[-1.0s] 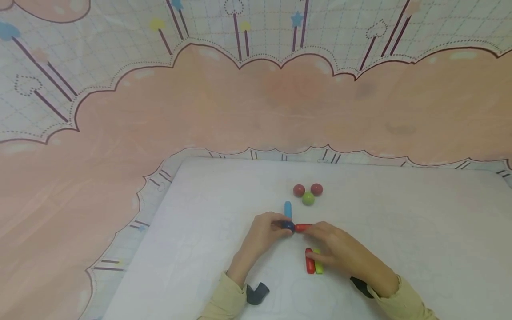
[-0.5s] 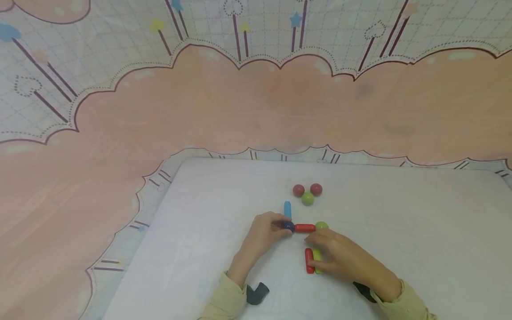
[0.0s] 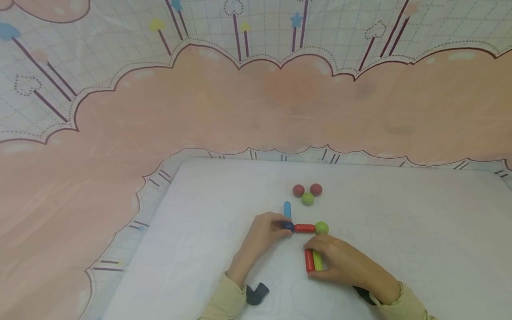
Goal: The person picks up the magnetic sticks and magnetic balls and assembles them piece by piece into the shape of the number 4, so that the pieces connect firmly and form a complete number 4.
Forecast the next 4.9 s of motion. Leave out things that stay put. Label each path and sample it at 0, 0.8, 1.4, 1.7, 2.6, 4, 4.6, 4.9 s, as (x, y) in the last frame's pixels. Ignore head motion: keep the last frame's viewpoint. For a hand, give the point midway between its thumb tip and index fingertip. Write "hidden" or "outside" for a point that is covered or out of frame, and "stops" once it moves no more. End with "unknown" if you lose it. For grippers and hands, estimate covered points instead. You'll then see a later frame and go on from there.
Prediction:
red magnetic stick: (310, 260) (310, 253) (312, 238) (314, 232) (324, 216) (322, 213) stops
right hand: (301, 262) (302, 255) (304, 240) (307, 234) (316, 218) (315, 214) stops

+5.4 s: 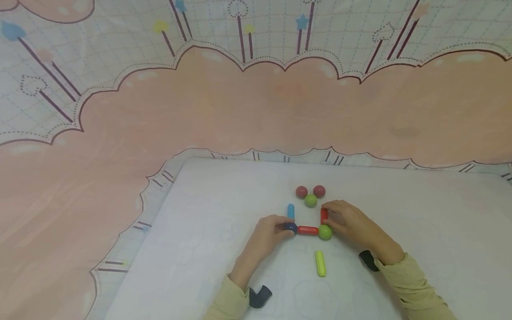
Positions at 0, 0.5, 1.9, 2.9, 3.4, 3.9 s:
green magnetic ball: (311, 200) (311, 200) (311, 200) (311, 205) (307, 203) (301, 197)
right hand: (318, 217) (317, 213) (304, 206) (304, 206) (301, 204) (294, 200)

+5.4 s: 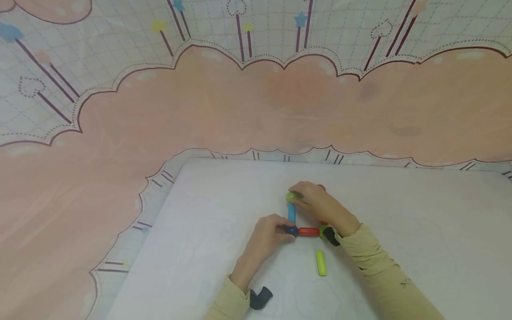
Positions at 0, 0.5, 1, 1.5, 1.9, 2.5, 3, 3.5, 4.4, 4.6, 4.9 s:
left hand: (289, 232) (289, 231) (289, 231) (290, 231) (290, 230) (289, 230) (288, 228) (300, 227) (316, 231) stops
right hand: (286, 198) (286, 198) (285, 201) (283, 201) (283, 202) (289, 198) (299, 195) (307, 193) (311, 193) stops

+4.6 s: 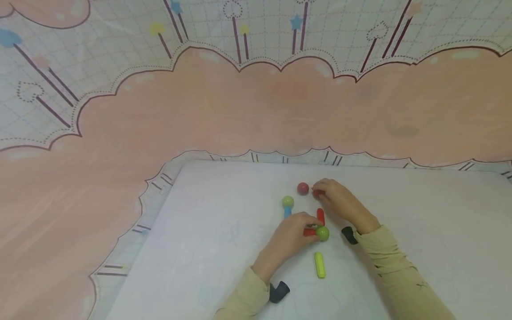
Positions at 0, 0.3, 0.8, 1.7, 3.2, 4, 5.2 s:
right hand: (309, 194) (310, 194) (311, 193) (310, 199) (307, 200) (313, 207) (322, 235)

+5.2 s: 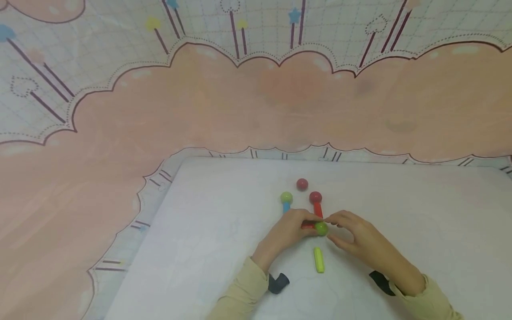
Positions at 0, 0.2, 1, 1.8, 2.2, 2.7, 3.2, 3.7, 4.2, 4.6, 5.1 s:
yellow-green magnetic stick: (319, 260) (319, 260) (319, 260) (319, 260) (319, 259) (322, 253) (322, 248) stops
right hand: (320, 231) (320, 236) (313, 259) (313, 261) (313, 260) (316, 255) (317, 250) (319, 249) stops

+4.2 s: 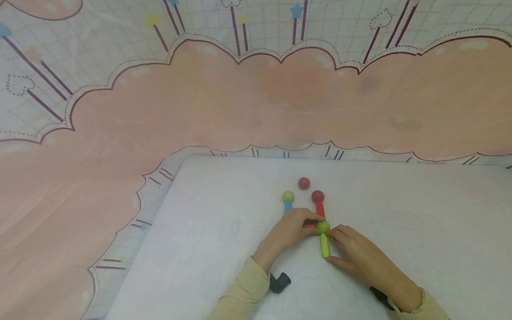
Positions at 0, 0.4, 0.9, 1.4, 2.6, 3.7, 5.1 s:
right hand: (321, 248) (321, 248) (322, 245) (325, 230) (320, 204) (308, 189) (298, 186)

